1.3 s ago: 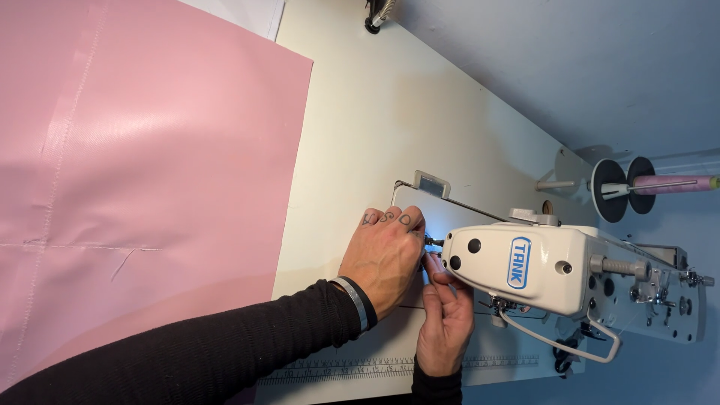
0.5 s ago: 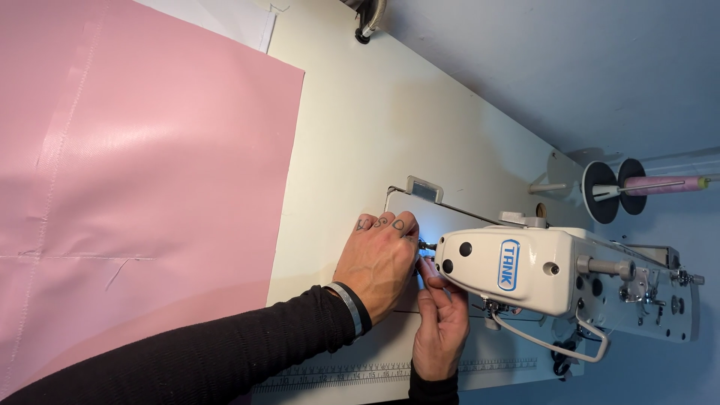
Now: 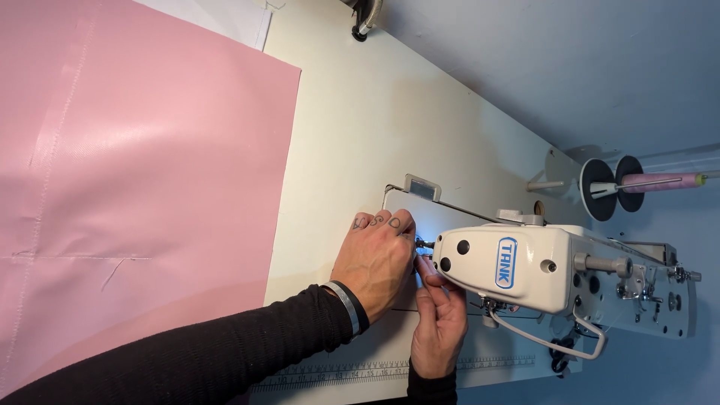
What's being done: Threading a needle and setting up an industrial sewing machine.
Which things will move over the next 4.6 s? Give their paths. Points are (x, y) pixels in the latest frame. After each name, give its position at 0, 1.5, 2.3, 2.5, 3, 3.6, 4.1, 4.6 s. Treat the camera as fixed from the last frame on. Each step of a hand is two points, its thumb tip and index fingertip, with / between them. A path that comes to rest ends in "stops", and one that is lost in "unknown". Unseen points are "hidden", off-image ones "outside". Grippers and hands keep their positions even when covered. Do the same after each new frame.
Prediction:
thin pink sewing thread: (416, 243) (415, 244) (416, 242) (416, 243) (418, 242) (420, 252) (426, 260) outside
left hand: (399, 259)/(401, 247) (400, 260)/(402, 247) (399, 259)/(403, 247) (400, 259)/(402, 248) (403, 261)/(404, 247) (413, 256)/(410, 257) (418, 269)/(413, 266) outside
right hand: (423, 291)/(429, 274) (421, 290)/(426, 273) (421, 290)/(428, 272) (421, 291)/(428, 272) (422, 291)/(428, 272) (429, 289)/(428, 267) (450, 320)/(457, 304) outside

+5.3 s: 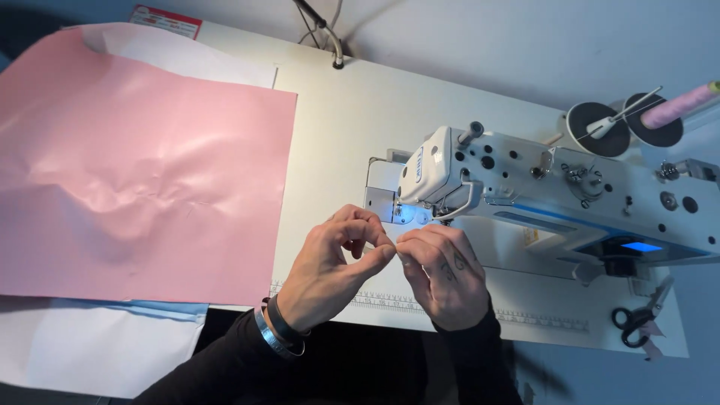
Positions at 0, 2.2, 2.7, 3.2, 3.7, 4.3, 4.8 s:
thin pink sewing thread: (395, 247) (346, 195) (353, 182) (360, 176) (356, 168) stops
left hand: (393, 251)/(384, 259) (341, 196)/(342, 199) (348, 185)/(345, 189) (355, 180)/(355, 180) (346, 181)/(350, 175) stops
right hand: (399, 245)/(405, 241) (333, 288)/(338, 252) (403, 251)/(408, 233) (382, 217)/(391, 196) (383, 219)/(387, 202) stops

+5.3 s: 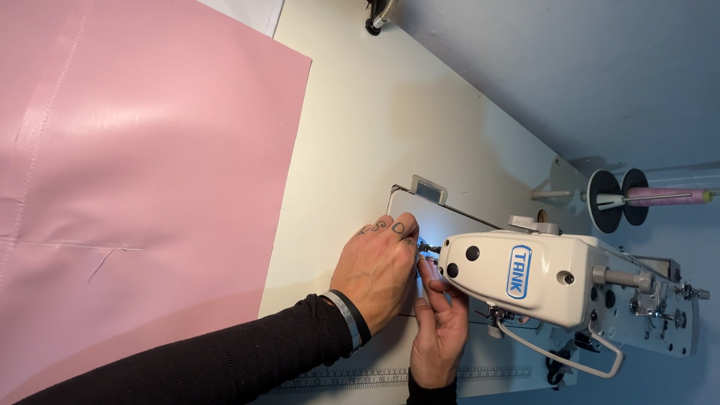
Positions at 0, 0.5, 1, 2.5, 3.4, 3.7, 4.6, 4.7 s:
thin pink sewing thread: (420, 247) (420, 248) (419, 248) (423, 247) (429, 249) (429, 258) (431, 270) (428, 271)
left hand: (403, 268)/(403, 259) (405, 267)/(404, 258) (402, 267)/(405, 255) (404, 266)/(410, 255) (417, 259)/(418, 257) (425, 261)/(418, 263) (432, 270)/(426, 267) (433, 271)/(426, 271)
right hand: (422, 300)/(430, 279) (423, 298)/(427, 281) (422, 299)/(425, 277) (425, 299)/(432, 278) (431, 296)/(432, 273) (432, 297)/(427, 267) (397, 287)/(412, 274) (396, 280)/(400, 271)

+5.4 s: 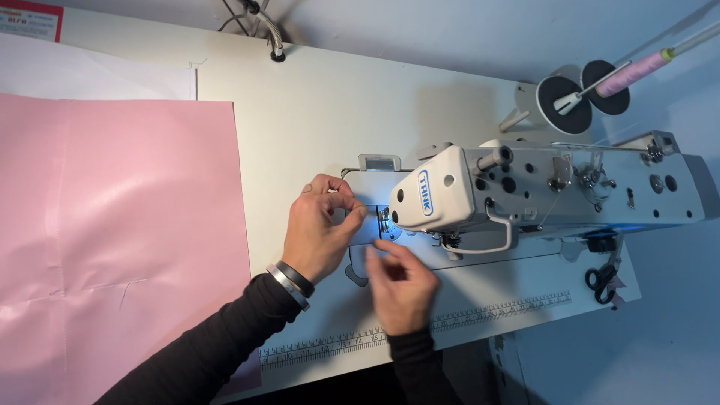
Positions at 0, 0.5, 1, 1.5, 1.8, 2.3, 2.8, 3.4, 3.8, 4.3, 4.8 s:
thin pink sewing thread: (367, 213) (372, 206) (360, 200) stops
left hand: (363, 213)/(360, 213) (366, 217)/(366, 216) (356, 219)/(355, 199) (355, 221)/(355, 204) (355, 220)/(355, 205) (357, 221)/(357, 205) (359, 223)/(356, 206) (360, 226)/(355, 208) stops
right hand: (370, 250)/(375, 241) (394, 239)/(390, 222) (397, 241)/(394, 224) (397, 241)/(397, 222) (397, 241)/(398, 229) (399, 242)/(404, 227) (396, 244)/(397, 219) stops

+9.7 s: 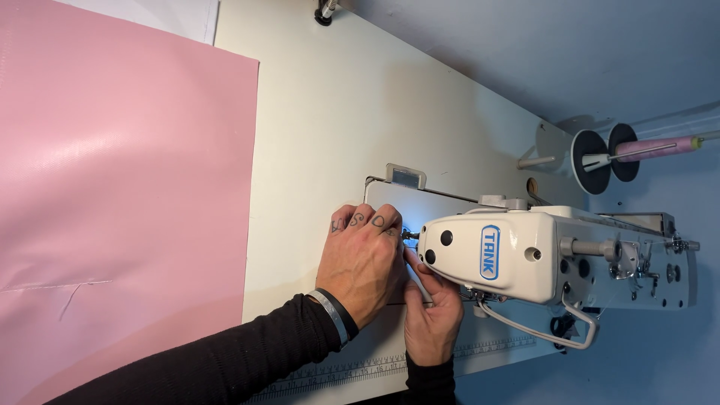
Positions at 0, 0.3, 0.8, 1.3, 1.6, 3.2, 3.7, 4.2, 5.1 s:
thin pink sewing thread: (403, 235) (402, 236) (405, 239) (408, 269) (432, 346) hidden hidden (431, 274) (381, 224)
left hand: (395, 258)/(393, 242) (394, 259)/(392, 243) (394, 256)/(394, 244) (399, 281)/(394, 283) (423, 359)/(418, 356) (414, 311)/(408, 311) (407, 272)/(401, 279) (427, 286)/(419, 287) (367, 244)/(374, 229)
right hand: (408, 284)/(410, 256) (407, 282)/(410, 256) (415, 280)/(415, 255) (435, 310)/(445, 296) (434, 359)/(450, 343) unknown

